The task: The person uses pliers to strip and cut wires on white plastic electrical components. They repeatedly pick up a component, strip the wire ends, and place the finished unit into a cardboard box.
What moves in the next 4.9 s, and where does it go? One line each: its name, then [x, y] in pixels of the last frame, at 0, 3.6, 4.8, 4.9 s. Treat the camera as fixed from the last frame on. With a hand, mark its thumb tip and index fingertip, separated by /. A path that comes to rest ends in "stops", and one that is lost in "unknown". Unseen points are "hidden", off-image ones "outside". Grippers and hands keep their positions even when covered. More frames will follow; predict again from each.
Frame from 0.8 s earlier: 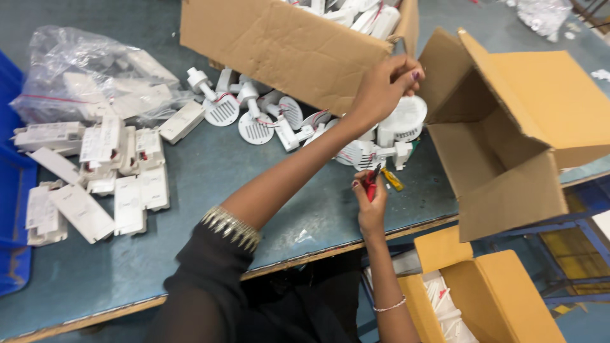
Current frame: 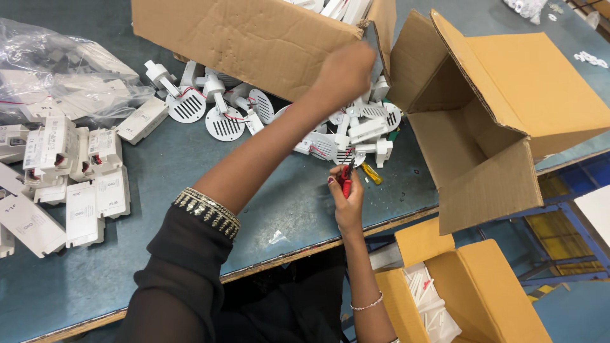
red-handled cutting pliers: [347, 180] [350, 180] [256, 228] [249, 229]
white component with round plate and wires: hidden outside [227, 252] [217, 251]
left hand: [363, 66]/[365, 63] outside [192, 271]/[205, 255] [187, 273]/[199, 256]
right hand: [330, 179]/[332, 173] [333, 181]/[335, 174] [239, 236]/[238, 226] [233, 246]/[233, 230]

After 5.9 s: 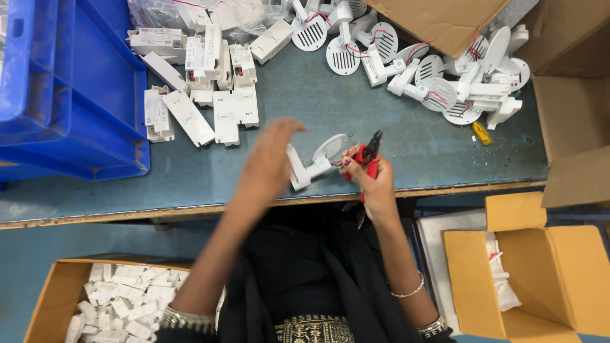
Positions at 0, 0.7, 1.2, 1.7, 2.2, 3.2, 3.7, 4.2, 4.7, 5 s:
red-handled cutting pliers: [368, 159] [375, 159] [372, 154] [373, 156] [372, 155] [347, 180] stops
white component with round plate and wires: [316, 164] [302, 156] [306, 151] [303, 154] [302, 155] [311, 151] stops
left hand: [294, 156]/[306, 133] [337, 167]/[336, 159] [341, 160]/[340, 156] [338, 159]/[339, 158] [344, 168]/[340, 162] [336, 164]/[337, 164] stops
right hand: [347, 159]/[346, 155] [355, 160]/[352, 156] [351, 157]/[351, 155] [351, 158]/[349, 157] [355, 163]/[354, 165] [336, 192]/[329, 190] [340, 193]/[335, 194] [339, 189]/[340, 198] [341, 189]/[337, 195] [339, 189]/[333, 192]

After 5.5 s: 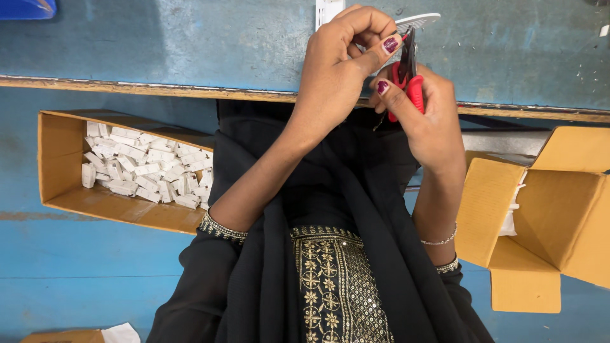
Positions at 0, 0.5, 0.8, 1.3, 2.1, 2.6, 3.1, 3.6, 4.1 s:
white component with round plate and wires: [344, 11] [344, 13] [342, 13] [340, 14] [336, 19] [334, 20] [333, 22] [332, 24] [331, 26]
left hand: [391, 46]/[393, 45] [393, 45]/[393, 47] [396, 44]/[394, 46] [404, 43]/[404, 41] [404, 44]/[404, 41] [402, 38]/[406, 38] [402, 35]/[400, 38] stops

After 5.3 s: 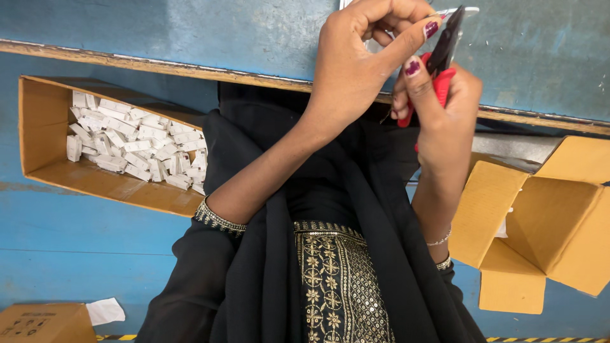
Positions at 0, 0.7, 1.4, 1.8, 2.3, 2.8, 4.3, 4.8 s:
red-handled cutting pliers: [438, 67] [498, 66] [495, 79] [443, 96] [446, 98] [452, 103] [436, 104] [439, 106]
white component with round plate and wires: [355, 4] [372, 12] [375, 21] [375, 19] [372, 19] stops
left hand: [427, 27]/[430, 24] [431, 48]/[431, 39] [440, 59]/[435, 51] [438, 55]/[433, 53] [435, 55]/[429, 52] [434, 53]/[428, 53] [436, 62]/[432, 59] [435, 65]/[428, 62]
right hand: [414, 61]/[403, 85] [453, 62]/[452, 54] [463, 80]/[452, 72] [420, 111]/[406, 98] [421, 108]/[410, 102] [434, 101]/[430, 114] [415, 109]/[402, 111] [418, 107]/[412, 120]

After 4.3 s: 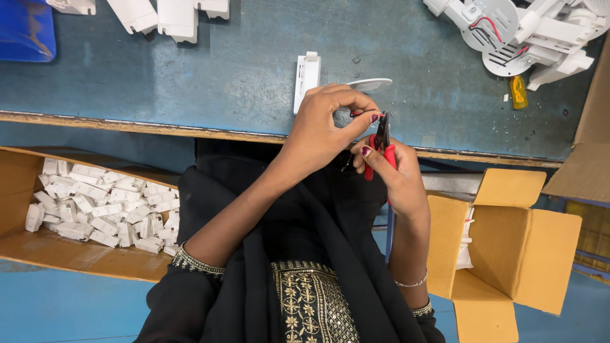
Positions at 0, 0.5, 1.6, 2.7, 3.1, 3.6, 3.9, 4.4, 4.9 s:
red-handled cutting pliers: [381, 145] [385, 146] [386, 145] [393, 145] [390, 145] [381, 140] [380, 139] [379, 141] [436, 103]
left hand: [374, 116]/[371, 113] [374, 117]/[369, 115] [374, 117]/[368, 116] [369, 113]/[374, 103] [370, 111]/[377, 101] [366, 106]/[371, 104] [364, 106]/[374, 99] [366, 111]/[375, 102] [369, 117]/[377, 100]
right hand: [365, 150]/[356, 151] [369, 147]/[366, 157] [368, 147]/[364, 150] [371, 149]/[362, 151] [370, 146]/[364, 146] [363, 144]/[354, 144] [361, 145]/[352, 145] [364, 144]/[352, 151] [425, 100]/[432, 101]

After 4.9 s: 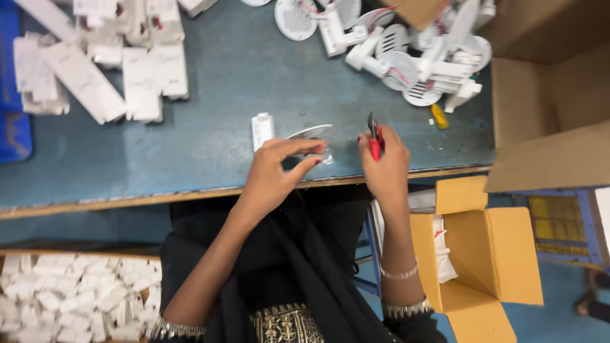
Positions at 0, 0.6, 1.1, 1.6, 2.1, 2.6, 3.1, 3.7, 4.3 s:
red-handled cutting pliers: [375, 138] [370, 118] stops
green-handled wire stripper: hidden hidden hidden hidden [585, 161] [400, 199] [360, 185] [334, 194] [329, 197]
left hand: [316, 158]/[320, 144] [312, 160]/[309, 156] [317, 159]/[321, 151] [317, 161]/[321, 153] [396, 178]/[393, 123] [378, 241]/[368, 225] [311, 157]/[296, 145] [317, 158]/[316, 153] [314, 159]/[312, 157]
right hand: [360, 138]/[366, 138] [451, 96]/[477, 89] [492, 61]/[489, 64] [514, 56]/[525, 58] [592, 199]/[599, 178] [408, 216]/[403, 198] [349, 209]/[338, 182] [332, 217]/[312, 191] [329, 207]/[306, 197]

